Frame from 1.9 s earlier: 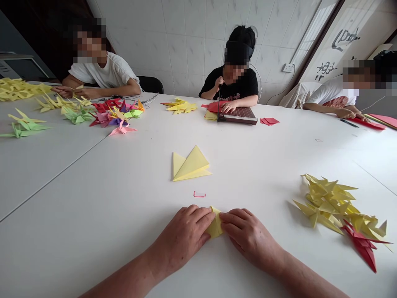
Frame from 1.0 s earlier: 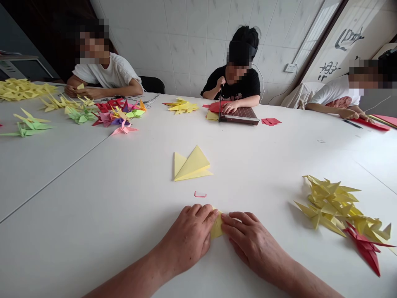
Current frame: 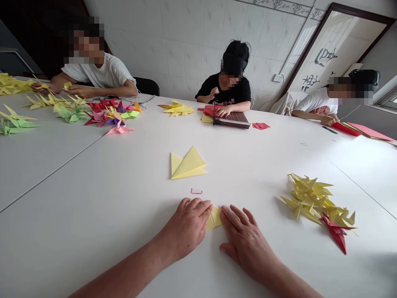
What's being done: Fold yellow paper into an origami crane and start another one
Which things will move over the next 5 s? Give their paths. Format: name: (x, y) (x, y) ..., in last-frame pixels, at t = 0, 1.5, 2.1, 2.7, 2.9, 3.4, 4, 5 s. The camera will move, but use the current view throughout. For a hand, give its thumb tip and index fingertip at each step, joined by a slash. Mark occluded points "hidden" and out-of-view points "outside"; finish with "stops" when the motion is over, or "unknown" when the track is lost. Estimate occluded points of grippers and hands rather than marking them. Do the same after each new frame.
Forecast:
yellow origami paper: (213, 217) (211, 229) (218, 213) (217, 208) (218, 206) (219, 203) (219, 203) (215, 214)
left hand: (204, 222)/(216, 211) (207, 221)/(208, 219) (211, 201)/(204, 206) (222, 217)/(215, 203) (223, 218)/(216, 202) (219, 210)/(217, 196) (220, 210)/(216, 197) (208, 207)/(218, 206)
right hand: (224, 242)/(219, 214) (231, 234)/(232, 210) (224, 205)/(209, 210) (225, 205)/(211, 204) (225, 206)/(212, 200) (224, 200)/(213, 193) (225, 201)/(214, 197) (226, 213)/(219, 203)

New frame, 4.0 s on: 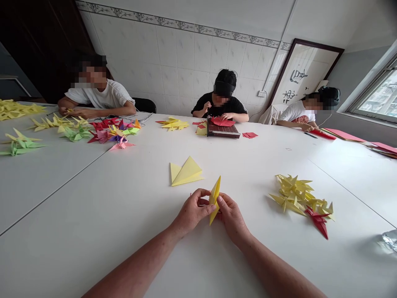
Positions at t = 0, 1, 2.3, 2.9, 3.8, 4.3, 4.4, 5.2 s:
yellow origami paper: (215, 199) (213, 212) (204, 213) (206, 215) (214, 210) (215, 211) (215, 211) (216, 214)
left hand: (216, 204)/(213, 196) (206, 206)/(214, 204) (193, 236)/(211, 218) (198, 212)/(200, 205) (208, 206)/(206, 211) (210, 205)/(206, 210) stops
right hand: (219, 196)/(210, 195) (222, 211)/(215, 203) (205, 238)/(204, 204) (205, 235)/(206, 203) (217, 205)/(216, 213) (217, 202)/(214, 208) (217, 202)/(214, 209) (214, 210)/(213, 213)

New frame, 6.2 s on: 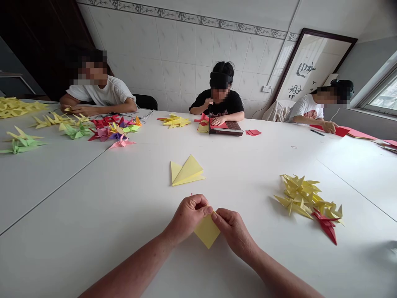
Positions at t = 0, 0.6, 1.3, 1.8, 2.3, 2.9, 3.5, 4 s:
yellow origami paper: (208, 228) (195, 208) (198, 206) (205, 220) (211, 209) (211, 210) stops
left hand: (211, 206)/(205, 214) (196, 190)/(191, 198) (193, 188)/(188, 196) (211, 199)/(205, 204) (210, 223)/(214, 214) (207, 220)/(208, 218) (197, 241)/(209, 222) (193, 233)/(205, 226)
right hand: (212, 214)/(224, 226) (216, 214)/(216, 230) (206, 221)/(205, 223) (214, 211)/(216, 208) (222, 218)/(216, 210) (226, 217)/(214, 216) (220, 212)/(216, 217) (220, 211)/(220, 218)

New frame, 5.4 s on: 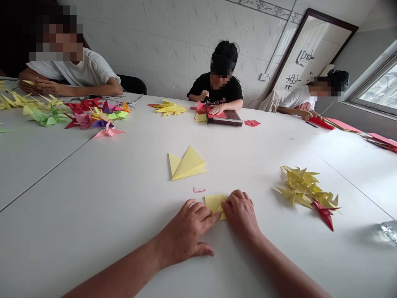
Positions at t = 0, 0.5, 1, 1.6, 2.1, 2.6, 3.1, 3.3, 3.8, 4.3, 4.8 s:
left hand: (217, 256)/(222, 217) (218, 252)/(222, 221) (212, 245)/(220, 223) (201, 248)/(216, 227) (194, 207)/(206, 191) (196, 208)/(210, 193) (204, 208)/(215, 203) (210, 208)/(218, 206) (215, 203)/(214, 209) stops
right hand: (226, 202)/(228, 210) (227, 202)/(227, 209) (234, 197)/(231, 201) (221, 229)/(216, 213) (220, 232)/(215, 210) (223, 232)/(218, 216) (228, 230)/(222, 217) (229, 229)/(225, 221) (232, 228)/(225, 228) (239, 229)/(228, 231) (239, 229)/(228, 231)

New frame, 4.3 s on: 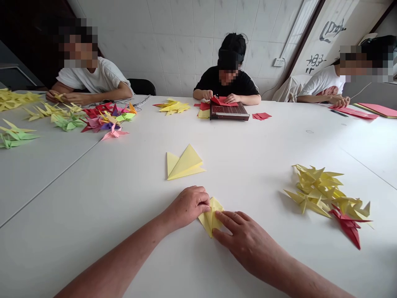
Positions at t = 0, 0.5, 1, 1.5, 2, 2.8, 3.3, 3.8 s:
left hand: (208, 206)/(204, 212) (207, 205)/(203, 211) (207, 205)/(204, 212) (207, 205)/(205, 213) (206, 206)/(203, 213) (207, 205)/(206, 206) (202, 237)/(214, 220) (206, 248)/(213, 221)
right hand: (231, 239)/(218, 240) (231, 239)/(219, 240) (231, 238)/(219, 241) (226, 240)/(212, 227) (220, 249)/(208, 229) (219, 273)/(210, 244) (223, 266)/(215, 250) (216, 275)/(207, 241)

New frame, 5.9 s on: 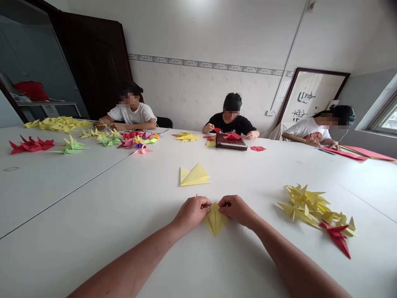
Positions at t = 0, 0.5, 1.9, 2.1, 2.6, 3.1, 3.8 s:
yellow origami paper: (215, 219) (213, 221) (215, 225) (214, 228) (217, 227) (211, 227) (206, 209)
left hand: (207, 209)/(213, 212) (204, 209)/(211, 215) (195, 229)/(215, 224) (193, 232)/(215, 227) (195, 237)/(213, 230) (208, 218)/(206, 226) (206, 194)/(206, 193)
right hand: (223, 212)/(220, 212) (225, 213)/(222, 215) (231, 226)/(218, 218) (231, 228)/(215, 217) (241, 232)/(224, 218) (225, 222)/(218, 218) (213, 208)/(212, 203)

